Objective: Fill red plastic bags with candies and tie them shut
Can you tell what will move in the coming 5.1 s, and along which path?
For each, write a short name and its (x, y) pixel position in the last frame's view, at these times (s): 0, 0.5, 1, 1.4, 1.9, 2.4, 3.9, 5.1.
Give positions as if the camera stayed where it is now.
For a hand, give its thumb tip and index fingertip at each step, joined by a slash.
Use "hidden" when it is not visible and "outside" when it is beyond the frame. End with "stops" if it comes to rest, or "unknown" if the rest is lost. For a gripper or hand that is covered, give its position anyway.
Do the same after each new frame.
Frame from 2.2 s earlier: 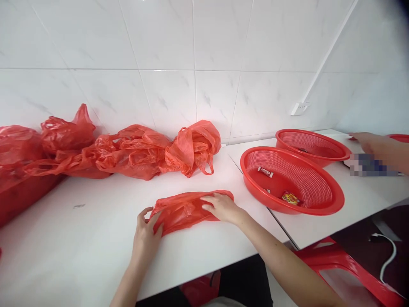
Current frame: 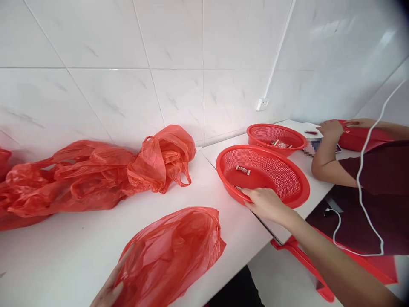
red plastic bag: hidden hidden (179, 271) (175, 261) (148, 272) (156, 261) (166, 258) (165, 268)
red plastic colander basket: (262, 177) (241, 185) stops
pair of dark red candy packets: (243, 170) (243, 170) (214, 189) (199, 198) (170, 241) (170, 239) (165, 248) (165, 248)
brown candy packet: hidden (231, 204) (231, 204) (231, 204) (231, 204) (231, 204) (188, 195) (157, 276)
small dark red candy packet: (238, 188) (238, 188) (238, 188) (238, 188) (238, 188) (238, 188) hidden (220, 194)
right hand: (246, 200)/(239, 191) (229, 175)/(229, 168) (219, 192)/(217, 183) (186, 216)/(184, 206) (174, 241)/(175, 236) (171, 220)/(163, 219) (193, 187)/(184, 190) (221, 196)/(220, 196)

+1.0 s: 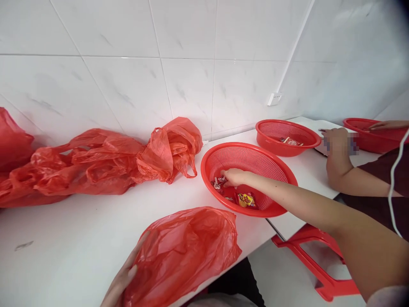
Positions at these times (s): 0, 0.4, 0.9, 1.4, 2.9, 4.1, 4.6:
red plastic bag: (184, 254) (180, 245) (156, 251) (163, 243) (172, 241) (172, 249) (173, 248)
pair of dark red candy packets: (219, 182) (203, 189) (174, 228) (175, 226) (172, 231) stops
brown candy packet: (236, 197) (236, 197) (236, 197) (236, 197) (196, 184) (166, 254) (166, 254)
small dark red candy packet: (229, 200) (229, 200) (229, 200) (229, 200) hidden (225, 187) (177, 258)
left hand: (136, 256)/(141, 236) (139, 260)/(140, 235) (110, 276)/(108, 242) (117, 265)/(117, 237) (122, 264)/(123, 235) (122, 266)/(125, 237) (121, 267)/(123, 238)
right hand: (224, 185)/(222, 177) (194, 203)/(191, 195) (180, 227)/(181, 223) (178, 207)/(170, 205) (201, 176)/(191, 179) (227, 189)/(225, 189) (208, 179)/(201, 175)

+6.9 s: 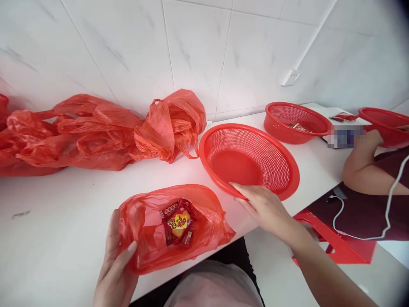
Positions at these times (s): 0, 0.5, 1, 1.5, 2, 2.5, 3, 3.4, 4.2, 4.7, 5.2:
red plastic bag: (174, 227) (174, 228) (160, 206) (144, 201) (142, 218) (153, 220) (158, 212) (156, 216) (143, 222) (120, 226) (108, 234)
red plastic colander basket: (249, 162) (251, 139) stops
left hand: (135, 233)/(118, 212) (120, 259)/(120, 242) outside/(14, 233) outside (74, 225)/(77, 226) (113, 245)/(121, 240) (118, 238)/(123, 237) (105, 242)/(111, 239) outside (154, 151)/(153, 133) (112, 140)/(122, 164)
right hand: (239, 196)/(229, 184) (218, 208)/(214, 175) (226, 146)/(219, 134) (213, 123)/(208, 116) (142, 158)/(128, 135) (169, 214)/(169, 188) (180, 205)/(177, 185) (178, 197)/(178, 178) (202, 110)/(198, 105) (68, 118)/(74, 117) (126, 168)/(108, 159)

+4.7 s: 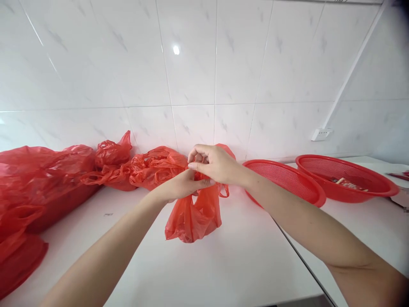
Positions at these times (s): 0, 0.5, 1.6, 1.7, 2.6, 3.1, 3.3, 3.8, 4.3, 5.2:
red plastic bag: (194, 215) (186, 217) (201, 225) (201, 223) (204, 218) (205, 220) (204, 222) (196, 222) (205, 221) (113, 205)
left hand: (213, 181)/(211, 172) (195, 173)/(195, 185) (172, 229)/(176, 237) (174, 220)/(180, 226) (189, 203)/(187, 205) (193, 211)/(199, 207) (191, 214)/(196, 209) (170, 221)/(172, 229) (199, 215)/(200, 210) (122, 196)/(118, 193)
right hand: (193, 164)/(192, 164) (201, 186)/(197, 180) (223, 190)/(230, 202) (220, 190)/(223, 201) (217, 201)/(220, 200) (210, 209)/(213, 206) (209, 208)/(215, 206) (217, 199)/(226, 209) (222, 197)/(224, 203) (221, 200)/(223, 202)

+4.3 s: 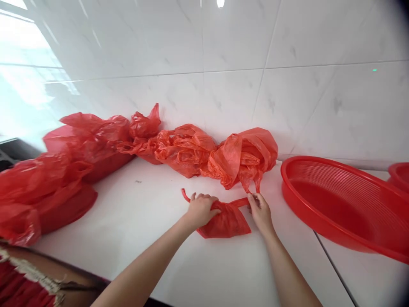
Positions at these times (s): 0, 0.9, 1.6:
red plastic bag: (222, 220) (133, 177) (140, 175)
red plastic colander basket: (348, 206) (348, 206) (345, 199)
left hand: (216, 208)/(218, 202) (143, 169)/(142, 165) (245, 230)/(241, 237)
right hand: (248, 194)/(249, 201) (245, 197)/(248, 199) outside

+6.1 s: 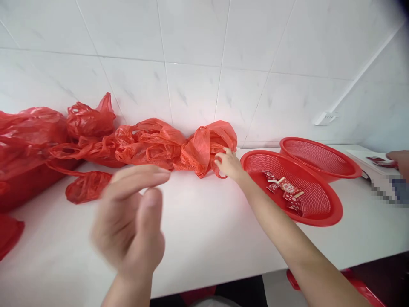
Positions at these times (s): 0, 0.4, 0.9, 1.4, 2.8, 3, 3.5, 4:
red plastic bag: (196, 152) (195, 152) (188, 174) (197, 186) (186, 211) (190, 210) (192, 214) (203, 211)
right hand: (217, 158)/(216, 155) (204, 157)/(203, 154) (192, 190)/(188, 190) (252, 179)/(254, 179) (201, 230)/(210, 238) (208, 239)/(216, 245) (204, 249)/(209, 242) (207, 218)/(195, 201)

